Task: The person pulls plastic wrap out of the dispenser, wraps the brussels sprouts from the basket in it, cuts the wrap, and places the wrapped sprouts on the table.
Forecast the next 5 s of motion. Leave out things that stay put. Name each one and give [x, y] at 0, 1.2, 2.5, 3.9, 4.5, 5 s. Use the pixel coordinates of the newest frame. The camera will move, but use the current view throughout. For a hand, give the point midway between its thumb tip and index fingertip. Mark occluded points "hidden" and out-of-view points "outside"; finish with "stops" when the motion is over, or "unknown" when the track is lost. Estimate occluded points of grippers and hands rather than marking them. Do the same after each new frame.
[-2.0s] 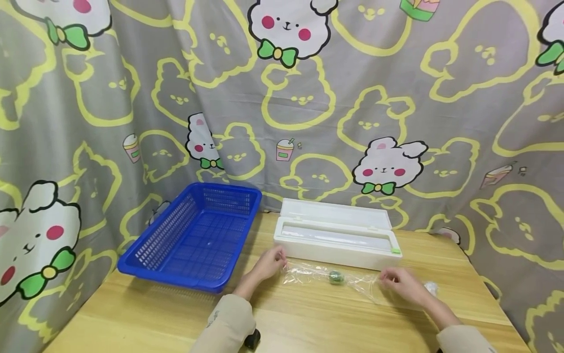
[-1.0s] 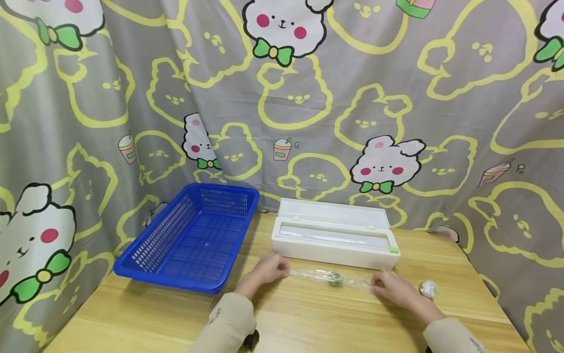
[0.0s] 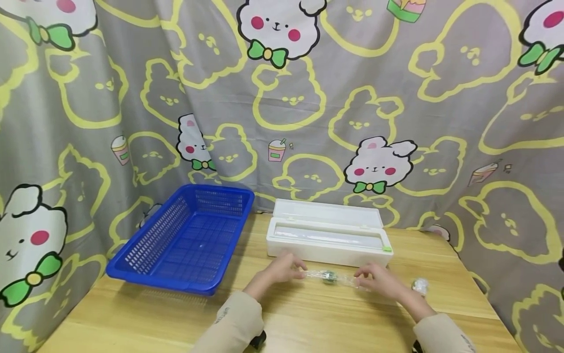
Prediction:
green brussels sprout: [329, 277] [328, 278] [330, 290] [324, 311] [320, 311] [320, 312]
clear plastic wrap sheet: [329, 278] [330, 280] [333, 296] [324, 311] [321, 312] [320, 313]
left hand: [306, 276] [325, 282] [327, 291] [322, 315] [316, 312] [316, 315]
right hand: [356, 281] [338, 281] [331, 293] [325, 321] [321, 319] [326, 326]

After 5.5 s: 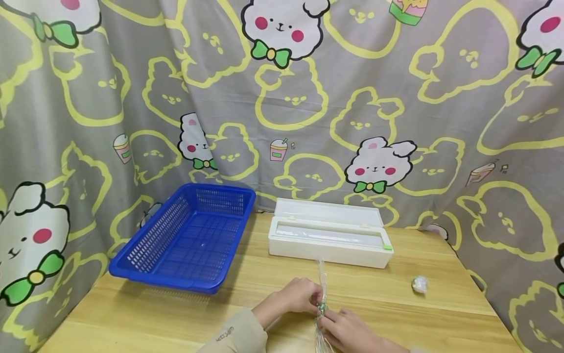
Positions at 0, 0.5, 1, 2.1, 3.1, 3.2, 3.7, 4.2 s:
left hand: [319, 313] [319, 313] [319, 313] [320, 313] [322, 298] [322, 296] [323, 309] [322, 301]
right hand: [321, 335] [325, 319] [325, 327] [327, 312] stops

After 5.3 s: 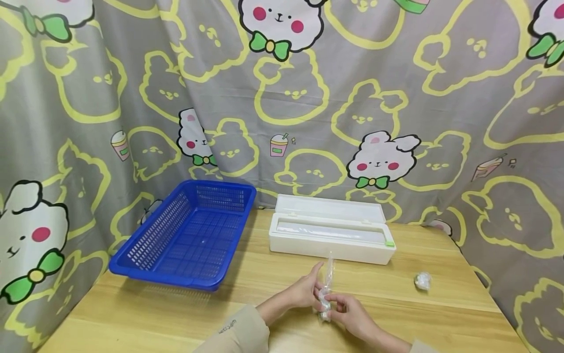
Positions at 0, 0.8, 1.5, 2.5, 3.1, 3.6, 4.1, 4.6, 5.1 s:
green brussels sprout: [325, 312] [325, 311] [325, 310] [325, 307] [324, 305] [325, 304] [325, 303] [328, 300] [333, 294]
clear plastic wrap sheet: [325, 300] [325, 301] [325, 302] [324, 311] [324, 312] [326, 312] [326, 307] [328, 307] [332, 297]
left hand: [324, 287] [322, 284] [324, 286] [327, 306] [326, 313] [328, 314] [327, 312] [329, 306] [332, 296]

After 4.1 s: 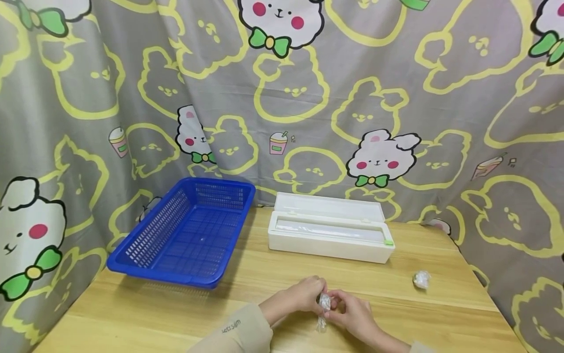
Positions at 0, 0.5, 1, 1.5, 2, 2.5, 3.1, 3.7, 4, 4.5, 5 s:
green brussels sprout: [323, 301] [327, 298] [332, 292] [332, 289] [329, 295] [322, 299] [320, 297] [319, 299] stops
clear plastic wrap sheet: [324, 306] [326, 305] [330, 295] [331, 290] [327, 294] [320, 294] [319, 294] [319, 298] stops
left hand: [325, 310] [327, 305] [331, 295] [333, 291] [328, 287] [324, 289] [322, 286] [322, 302] stops
right hand: [326, 307] [328, 300] [331, 299] [332, 291] [329, 302] [322, 306] [323, 295] [321, 304] [322, 305] [321, 297] [320, 298]

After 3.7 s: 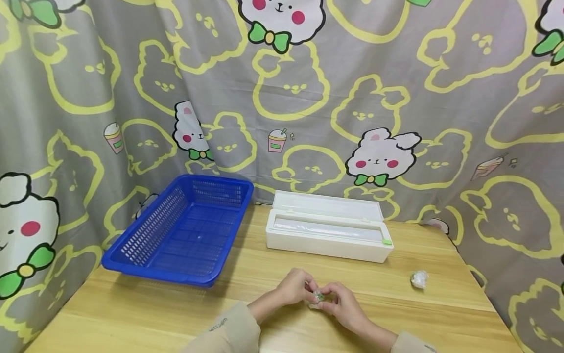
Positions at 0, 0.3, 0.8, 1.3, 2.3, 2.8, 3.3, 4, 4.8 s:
green brussels sprout: [317, 299] [317, 302] [316, 303] [316, 303] [317, 302] [319, 301] [317, 302] [371, 303] [418, 296]
clear plastic wrap sheet: [316, 298] [317, 301] [316, 301] [316, 301] [317, 301] [318, 301] [317, 302] [371, 303] [418, 296]
left hand: [320, 302] [319, 300] [316, 299] [316, 302] [316, 304] [316, 305] [308, 290] [288, 294] [286, 296]
right hand: [319, 304] [319, 305] [319, 297] [318, 298] [317, 304] [316, 307] [313, 304] [369, 307] [420, 299]

